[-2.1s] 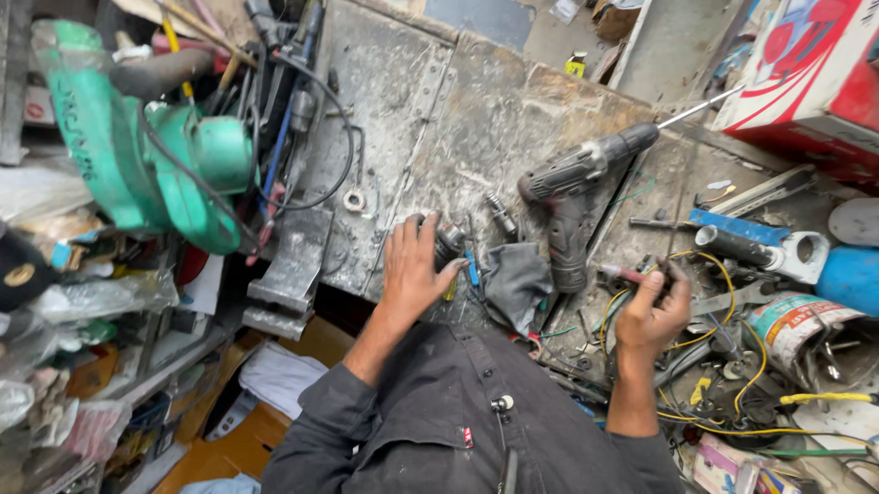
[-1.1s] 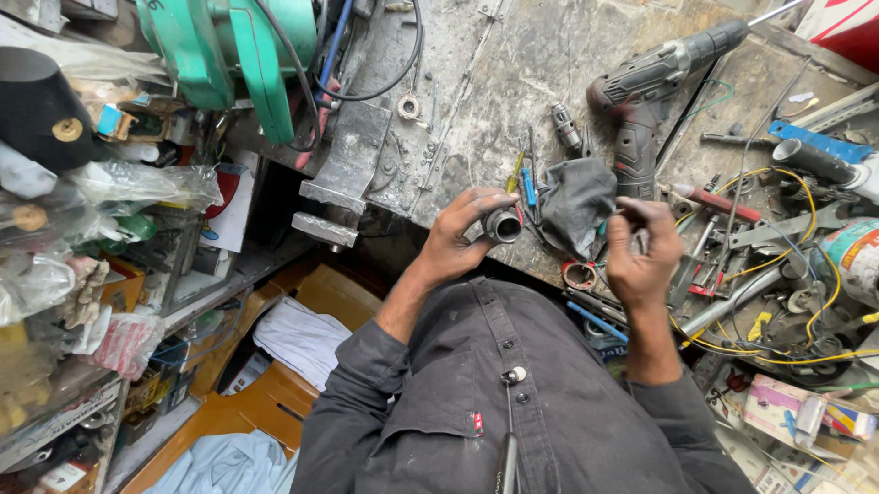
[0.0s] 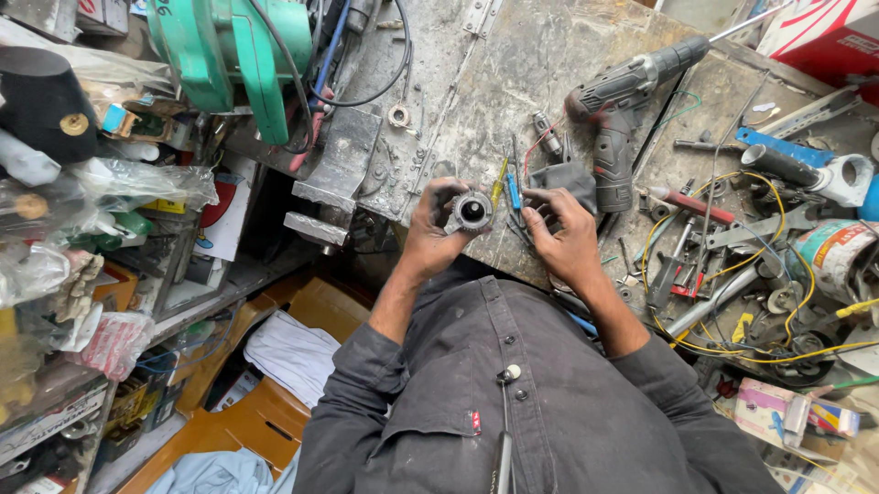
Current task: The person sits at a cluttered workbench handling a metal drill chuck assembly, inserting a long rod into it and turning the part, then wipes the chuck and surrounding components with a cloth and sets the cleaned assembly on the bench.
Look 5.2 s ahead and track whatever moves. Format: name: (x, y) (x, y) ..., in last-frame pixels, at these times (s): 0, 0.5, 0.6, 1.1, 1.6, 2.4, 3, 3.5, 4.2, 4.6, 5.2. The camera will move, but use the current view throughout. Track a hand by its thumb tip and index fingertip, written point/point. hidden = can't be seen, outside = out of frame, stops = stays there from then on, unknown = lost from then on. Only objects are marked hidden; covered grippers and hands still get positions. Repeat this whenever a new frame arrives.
metal drill chuck assembly: (470, 211) (455, 170) (460, 170) (437, 161) (463, 170) (416, 156) (434, 198) (431, 211) (445, 215) (443, 211) (441, 200)
small metal bushing: hidden hidden hidden hidden hidden (471, 175) (471, 175) (492, 187) (494, 187) hidden hidden
left hand: (485, 228)/(464, 190) (461, 188)/(451, 169) (450, 180)/(458, 161) (448, 167)/(432, 151) (466, 184)/(465, 150) (417, 149)/(408, 144) (404, 184)/(420, 180) (404, 198)/(420, 197) (419, 200)/(436, 199) (413, 199)/(428, 191) (433, 203)/(408, 180)
right hand: (525, 209)/(527, 189) (549, 203)/(550, 191) (553, 204)/(553, 193) (554, 203)/(554, 194) (553, 204)/(551, 196) (546, 205)/(545, 195) (486, 196)/(493, 175) (487, 199)/(493, 178) (491, 198)/(495, 177) (485, 201)/(484, 186) (492, 211)/(470, 201)

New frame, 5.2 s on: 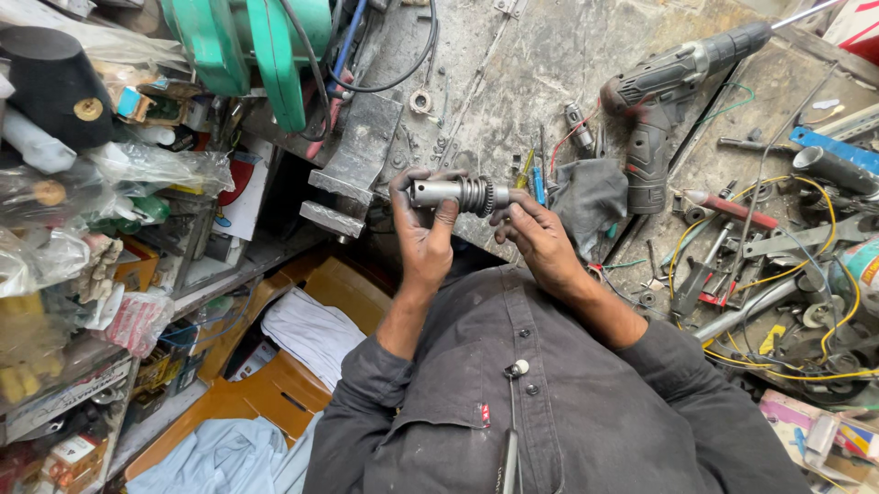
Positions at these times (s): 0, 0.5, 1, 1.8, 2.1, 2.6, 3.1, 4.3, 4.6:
metal drill chuck assembly: (461, 195) (474, 206) (517, 229) (528, 230) (532, 232) (529, 234) (493, 224) (432, 203) (435, 200)
left hand: (453, 199)/(428, 173) (490, 217)/(463, 192) (523, 235)/(515, 200) (528, 241)/(514, 201) (529, 242)/(518, 208) (529, 243)/(515, 212) (513, 234)/(473, 195) (428, 200)/(401, 183) (434, 196)/(409, 180)
right hand: (514, 207)/(492, 195) (539, 185)/(493, 194) (528, 193)/(508, 199) (548, 194)/(524, 200) (550, 197)/(527, 200) (549, 197)/(524, 201) (533, 201)/(515, 196) (503, 157)/(509, 135) (505, 158)/(514, 130)

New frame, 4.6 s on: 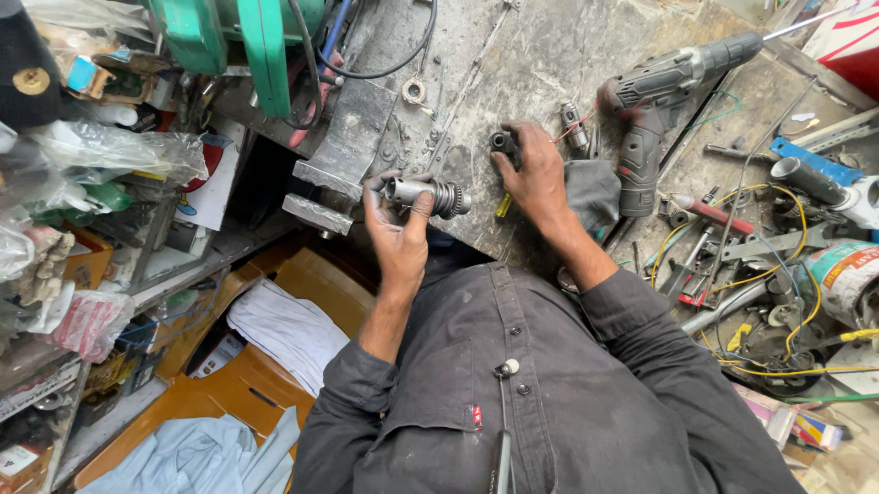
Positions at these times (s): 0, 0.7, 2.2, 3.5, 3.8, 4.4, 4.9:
metal drill chuck assembly: (429, 196) (455, 194) (445, 202) stops
left hand: (428, 192)/(401, 174) (439, 181)/(435, 177) (432, 189)/(423, 176) (436, 192)/(424, 180) stops
right hand: (497, 154)/(508, 126) (513, 216)/(528, 186) (500, 176)/(505, 167) (490, 152)/(505, 122) (487, 153)/(499, 127) (493, 154)/(502, 124) (507, 148)/(512, 129)

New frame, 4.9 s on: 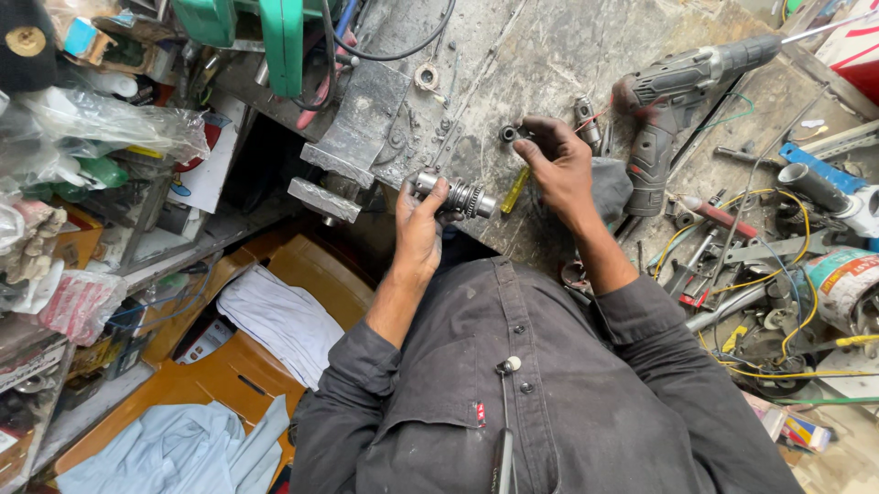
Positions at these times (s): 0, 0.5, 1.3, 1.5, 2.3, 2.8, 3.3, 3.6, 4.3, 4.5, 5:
metal drill chuck assembly: (456, 196) (459, 197) (458, 197) (458, 197) (459, 198) (463, 194) (465, 191) (470, 188) (471, 200) (476, 199) (488, 198)
dark gray rag: (610, 188) (610, 188) (610, 188) (610, 188) (610, 188) (579, 202) (586, 204) (589, 202) (612, 200) stops
left hand: (440, 182)/(435, 172) (442, 182)/(438, 175) (443, 181)/(437, 173) (443, 181)/(436, 172) (443, 184)/(438, 175) (442, 176)/(447, 176) (442, 173)/(448, 170) (446, 172)/(452, 171) (455, 172)/(473, 180) (458, 171)/(476, 179) (481, 189)/(473, 160)
right hand: (518, 142)/(523, 122) (533, 136)/(522, 129) (504, 150)/(511, 116) (505, 147)/(510, 120) (503, 150)/(510, 118) (580, 180)/(597, 157) (588, 217)/(598, 209) (599, 227)/(592, 206) (567, 226)/(573, 206) (549, 240)/(545, 218) (501, 237)/(515, 233)

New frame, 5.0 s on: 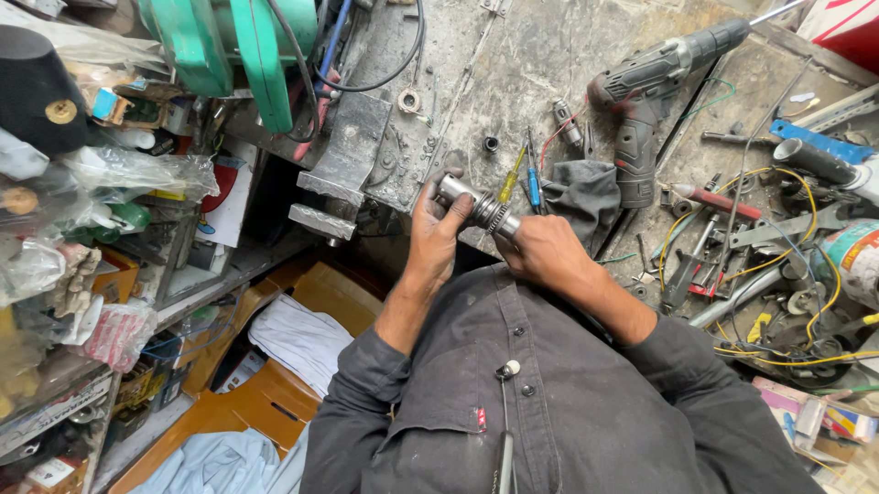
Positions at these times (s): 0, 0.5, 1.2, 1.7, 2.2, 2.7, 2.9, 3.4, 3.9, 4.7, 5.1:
metal drill chuck assembly: (479, 206) (498, 209) (487, 201) (468, 179) (466, 167) (465, 164) (467, 162) (468, 161) (483, 163) stops
dark gray rag: (584, 196) (584, 196) (584, 196) (581, 195) (608, 214) (680, 237) (685, 241) (676, 223) (677, 225) (646, 270) (646, 270)
left hand: (469, 198)/(460, 171) (494, 217)/(481, 172) (470, 190)/(467, 167) (473, 168)/(459, 160) (476, 153)/(448, 142) (467, 146)/(433, 128) (466, 145)/(435, 130) (467, 144)/(442, 130) (510, 164)/(498, 139) (473, 250)/(477, 228) (445, 270)/(446, 252)
right hand: (497, 242)/(511, 238) (534, 248)/(502, 235) (495, 261)/(493, 232) (574, 204)/(587, 188) (667, 205)/(652, 211) (773, 219)/(740, 202) (766, 221)/(731, 205) (759, 214)/(735, 195) (750, 251)/(757, 241) (627, 362)/(624, 358) (554, 333)/(578, 340)

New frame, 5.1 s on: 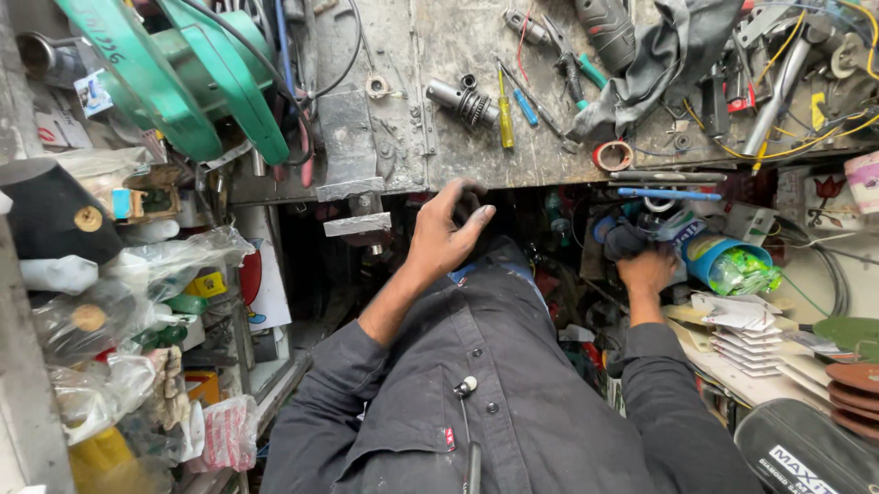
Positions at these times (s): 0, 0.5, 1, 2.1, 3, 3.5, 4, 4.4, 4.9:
pale blue-white cloth: hidden (676, 275) (510, 209) (548, 147) (630, 142) (611, 124) (580, 141) (612, 137) (607, 118)
left hand: (489, 210)/(480, 194) (590, 249)/(592, 242) (530, 183)/(558, 175) (567, 138)/(563, 124) (646, 156)/(625, 100) (640, 115)/(628, 79) (507, 85)/(579, 79) (646, 139)/(650, 141) (617, 107)/(604, 92)
right hand: (619, 240)/(646, 232) (765, 263)/(773, 272) (569, 234)/(566, 227) (598, 107)/(542, 113) (688, 137)/(615, 71) (592, 107)/(662, 88) (581, 124)/(666, 30) (623, 128)/(586, 89) (646, 86)/(592, 93)

